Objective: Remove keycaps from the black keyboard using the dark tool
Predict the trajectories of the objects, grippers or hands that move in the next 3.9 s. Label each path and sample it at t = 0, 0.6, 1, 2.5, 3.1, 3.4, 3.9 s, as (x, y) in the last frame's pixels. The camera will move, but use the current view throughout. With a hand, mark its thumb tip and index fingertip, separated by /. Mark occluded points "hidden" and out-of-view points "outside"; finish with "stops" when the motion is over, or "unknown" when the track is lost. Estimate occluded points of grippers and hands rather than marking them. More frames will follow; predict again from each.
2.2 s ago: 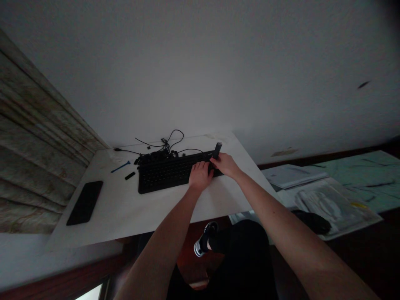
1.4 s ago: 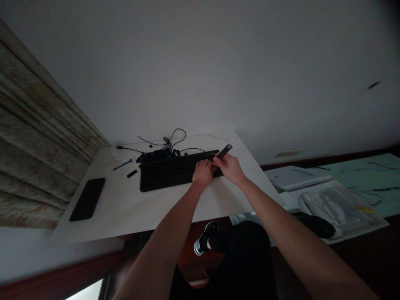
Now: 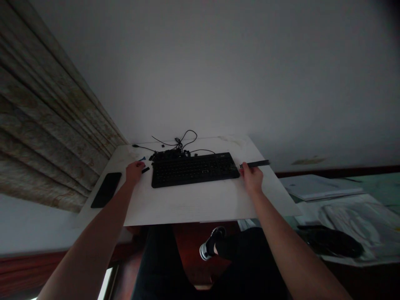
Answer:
dark flat prying tool: (256, 164) (255, 164) hidden (235, 157) (234, 159) (236, 157) (254, 164)
left hand: (143, 165)/(144, 165) (150, 159)/(150, 159) (199, 163)/(201, 159) (228, 171)/(225, 168) (228, 169)/(225, 167) stops

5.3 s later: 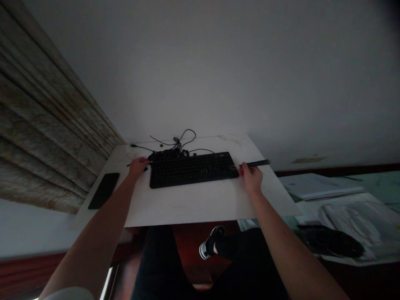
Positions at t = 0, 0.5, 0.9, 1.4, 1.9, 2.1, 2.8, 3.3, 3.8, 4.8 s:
dark flat prying tool: hidden (255, 164) (257, 164) (244, 156) (235, 152) (234, 153) (238, 158) (258, 151) (259, 164) (259, 164)
left hand: (148, 163)/(148, 162) (174, 160)/(176, 155) (227, 172)/(228, 166) (230, 171)/(228, 165) (227, 170)/(226, 168) (228, 169)/(226, 167) (231, 169)/(228, 167) (230, 168)/(230, 165) (221, 164)/(222, 159) unknown

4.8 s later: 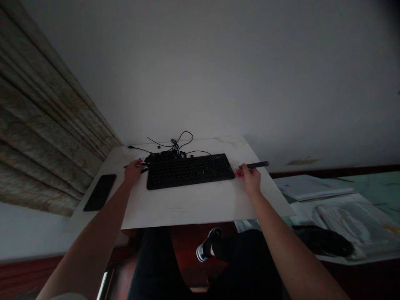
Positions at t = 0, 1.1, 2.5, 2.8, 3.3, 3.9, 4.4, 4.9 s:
dark flat prying tool: (254, 166) (256, 165) (240, 157) (237, 158) (235, 161) (258, 169) (254, 167) (260, 168)
right hand: (242, 164)/(242, 168) (244, 163)/(243, 167) (230, 163)/(230, 164) (229, 164)/(229, 165) (229, 164)/(230, 163) (247, 163)/(244, 168) (243, 165)/(241, 170) (249, 165)/(247, 169)

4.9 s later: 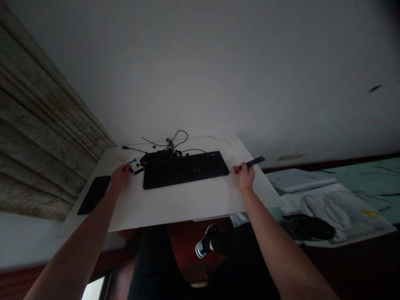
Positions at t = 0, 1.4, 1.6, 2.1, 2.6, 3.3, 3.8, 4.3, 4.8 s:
dark flat prying tool: (252, 163) (233, 156) (232, 156) (235, 158) (234, 156) (185, 159) (150, 168) stops
left hand: (128, 168)/(132, 167) (157, 180)/(156, 176) (157, 180)/(156, 176) (156, 179)/(155, 176) (156, 179)/(155, 175) (142, 186)/(144, 178) (147, 184)/(148, 181) (143, 183)/(146, 182) (143, 186)/(148, 183)
right hand: (242, 161)/(241, 165) (220, 163)/(229, 165) (221, 163)/(229, 165) (224, 166)/(231, 166) (226, 161)/(230, 164) (173, 164)/(178, 167) (142, 176)/(146, 176) stops

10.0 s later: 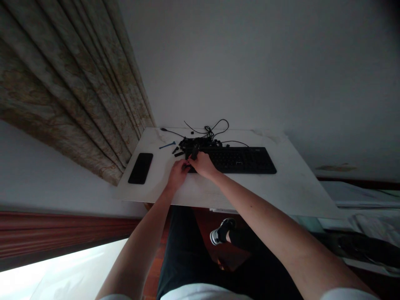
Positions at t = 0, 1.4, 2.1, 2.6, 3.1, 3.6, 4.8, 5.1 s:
dark flat prying tool: (194, 154) (190, 146) (197, 153) (195, 155) (194, 154) (193, 148) (277, 165) (299, 169)
left hand: (187, 169)/(189, 165) (189, 169)/(192, 163) (186, 169)/(188, 165) (189, 169)/(191, 166) (190, 168)/(191, 167) (189, 167)/(191, 164) (181, 157)/(182, 154) (181, 156)/(182, 151)
right hand: (190, 160)/(188, 160) (187, 152)/(186, 156) (192, 158)/(191, 160) (190, 159)/(188, 162) (190, 158)/(189, 164) (188, 154)/(188, 159) unknown

